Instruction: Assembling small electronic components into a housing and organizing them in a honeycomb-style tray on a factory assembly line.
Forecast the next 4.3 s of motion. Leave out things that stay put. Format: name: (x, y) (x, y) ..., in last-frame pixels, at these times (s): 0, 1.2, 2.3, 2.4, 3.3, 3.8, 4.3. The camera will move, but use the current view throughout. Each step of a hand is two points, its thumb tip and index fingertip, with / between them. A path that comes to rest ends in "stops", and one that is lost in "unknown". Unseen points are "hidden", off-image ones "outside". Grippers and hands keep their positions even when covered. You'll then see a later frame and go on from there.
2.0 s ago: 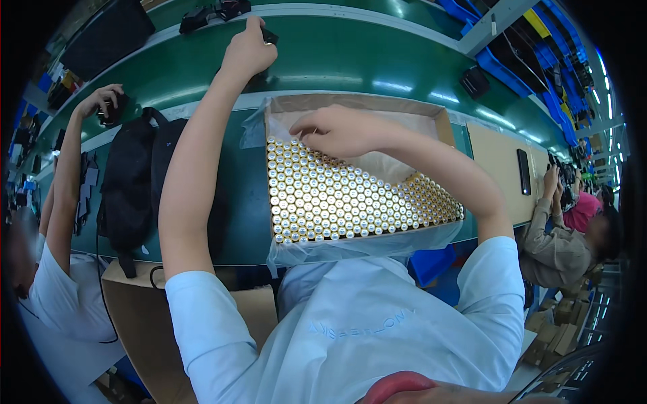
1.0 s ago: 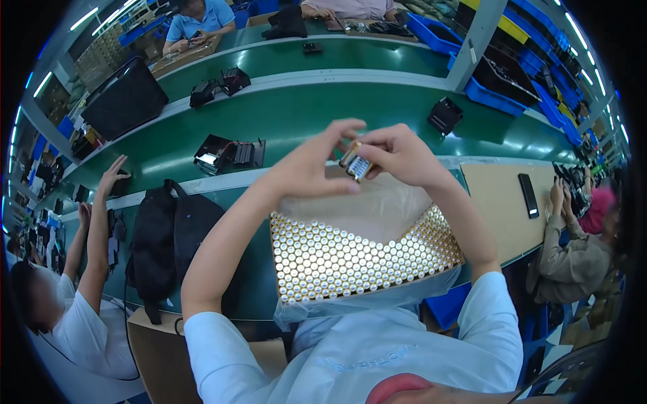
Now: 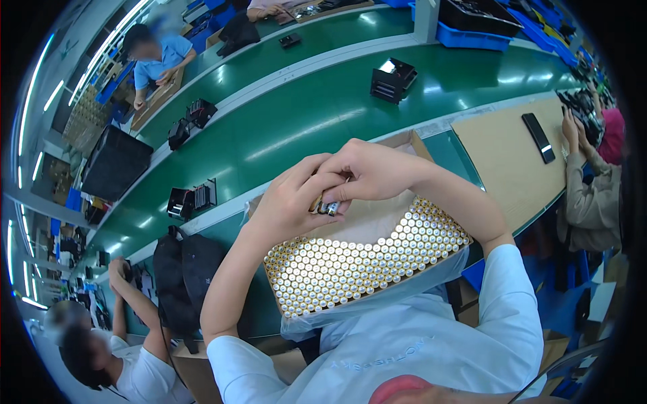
black plastic housing with wired battery lid: (392, 80) (355, 98) (364, 113) (363, 113) (376, 105) (358, 106) (318, 134)
small bunch of gold batteries: (329, 206) (354, 92) (359, 98) (358, 98) (371, 100) (356, 106) (293, 126)
left hand: (337, 221)/(341, 181) (344, 95)/(342, 84) (346, 79)/(340, 83) (345, 80)/(336, 82) (389, 108)/(364, 82) (369, 114)/(346, 83) (272, 129)/(255, 113)
right hand: (330, 200)/(330, 200) (361, 82)/(357, 88) (367, 93)/(366, 89) (367, 96)/(364, 91) (371, 82)/(368, 70) (364, 95)/(360, 88) (359, 120)/(351, 112)

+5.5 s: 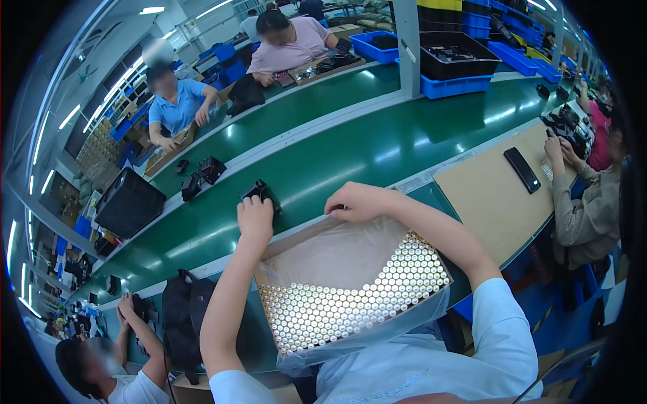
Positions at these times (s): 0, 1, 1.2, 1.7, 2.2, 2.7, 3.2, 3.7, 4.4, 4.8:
black plastic housing with wired battery lid: (260, 198) (220, 221) stops
small bunch of gold batteries: hidden hidden hidden hidden hidden hidden hidden (304, 288) (295, 265) (291, 275)
left hand: (261, 215)/(261, 209) (280, 252)/(280, 240) (277, 257)/(276, 244) (287, 251)/(283, 238) (288, 251)/(284, 238) (283, 251)/(281, 239) (283, 250)/(281, 238) (282, 258)/(280, 243) (290, 264)/(285, 231) (292, 283)/(293, 246)
right hand: (336, 214)/(330, 214) (372, 366)/(339, 360) (354, 354)/(329, 360) (337, 298)/(309, 277) (342, 300)/(315, 282) (341, 302)/(313, 281) (318, 282)/(307, 276) (309, 292)/(307, 288) (298, 259)/(296, 260) (293, 270)/(292, 269)

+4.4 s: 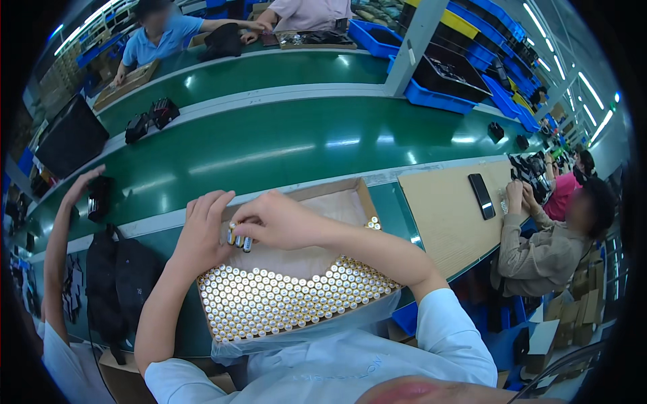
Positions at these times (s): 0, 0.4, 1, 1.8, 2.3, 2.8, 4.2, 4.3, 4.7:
small bunch of gold batteries: (240, 238) (232, 249) (234, 247) (233, 249) (234, 263) (233, 263) (233, 263) (232, 263) (228, 255)
left hand: (231, 235)/(234, 197) (230, 257)/(240, 216) (246, 270)/(244, 229) (246, 270)/(245, 231) (244, 272)/(245, 241) (244, 272)/(244, 243) (243, 273)/(241, 245) (243, 274)/(241, 246) (239, 265)/(240, 244)
right hand: (244, 232)/(242, 232) (237, 243)/(234, 242) (240, 240)/(241, 240) (238, 244)/(231, 241) (231, 255)/(234, 255) (231, 257)/(237, 255) (231, 261)/(239, 257) (231, 265)/(240, 257) (231, 266)/(233, 255)

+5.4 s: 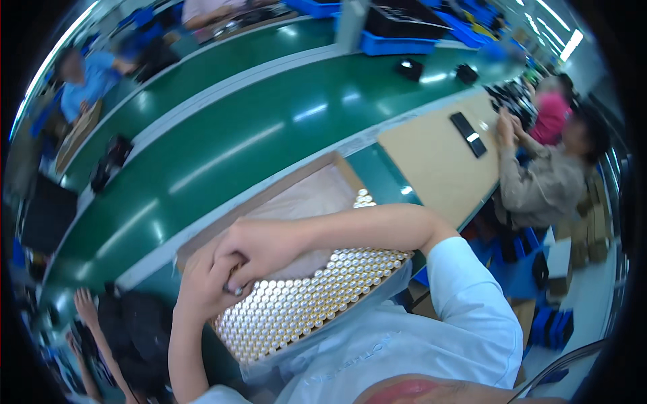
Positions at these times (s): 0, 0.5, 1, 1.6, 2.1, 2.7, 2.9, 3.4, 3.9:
right hand: (241, 289)/(230, 283) (242, 287)/(244, 277) (242, 286)/(239, 281) (242, 283)/(228, 281) (240, 287)/(237, 284) stops

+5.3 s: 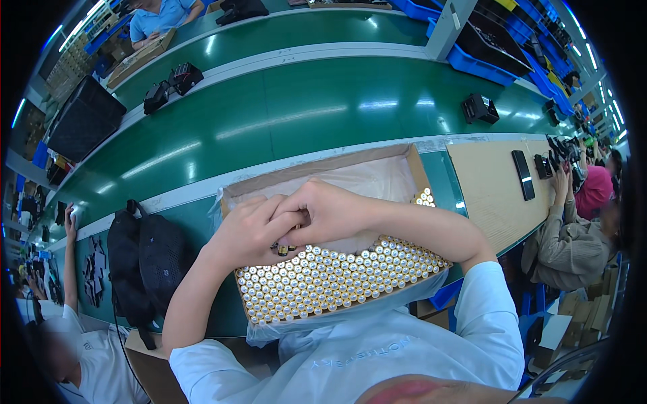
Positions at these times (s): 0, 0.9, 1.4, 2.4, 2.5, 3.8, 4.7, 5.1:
small bunch of gold batteries: (284, 247) (284, 247) (284, 246) (284, 239) (283, 239) (293, 231) (283, 231) (277, 220)
left hand: (297, 240)/(298, 221) (301, 254)/(302, 219) (301, 256)/(303, 219) (298, 244)/(303, 220) (297, 243)/(302, 219) (296, 245)/(301, 223) (280, 219)/(284, 193) (281, 133)/(299, 111)

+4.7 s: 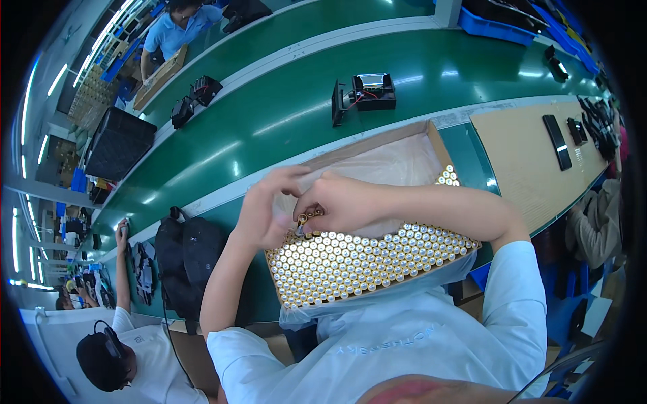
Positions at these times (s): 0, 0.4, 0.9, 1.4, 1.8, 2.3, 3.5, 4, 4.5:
black plastic housing with wired battery lid: (365, 96) (365, 96) (306, 123) (258, 150) (247, 158) (248, 149) (243, 154) (232, 160) (235, 161)
small bunch of gold batteries: (307, 221) (302, 211) (306, 192) (307, 121) (301, 131) (281, 127) (282, 121) (279, 116) (285, 109)
left hand: (300, 211)/(301, 186) (299, 127)/(311, 104) (289, 121)/(287, 113) (286, 119)/(279, 105) (283, 112)/(280, 106) (270, 115)/(263, 110) (286, 121)/(265, 105) (273, 117)/(263, 104) (286, 118)/(267, 103)
right hand: (311, 227)/(303, 223) (306, 219)/(299, 214) (305, 195)/(301, 189) (305, 118)/(305, 113) (290, 126)/(300, 129) (294, 129)/(288, 121) (281, 115)/(283, 108) (294, 135)/(287, 130) (293, 120)/(278, 108)

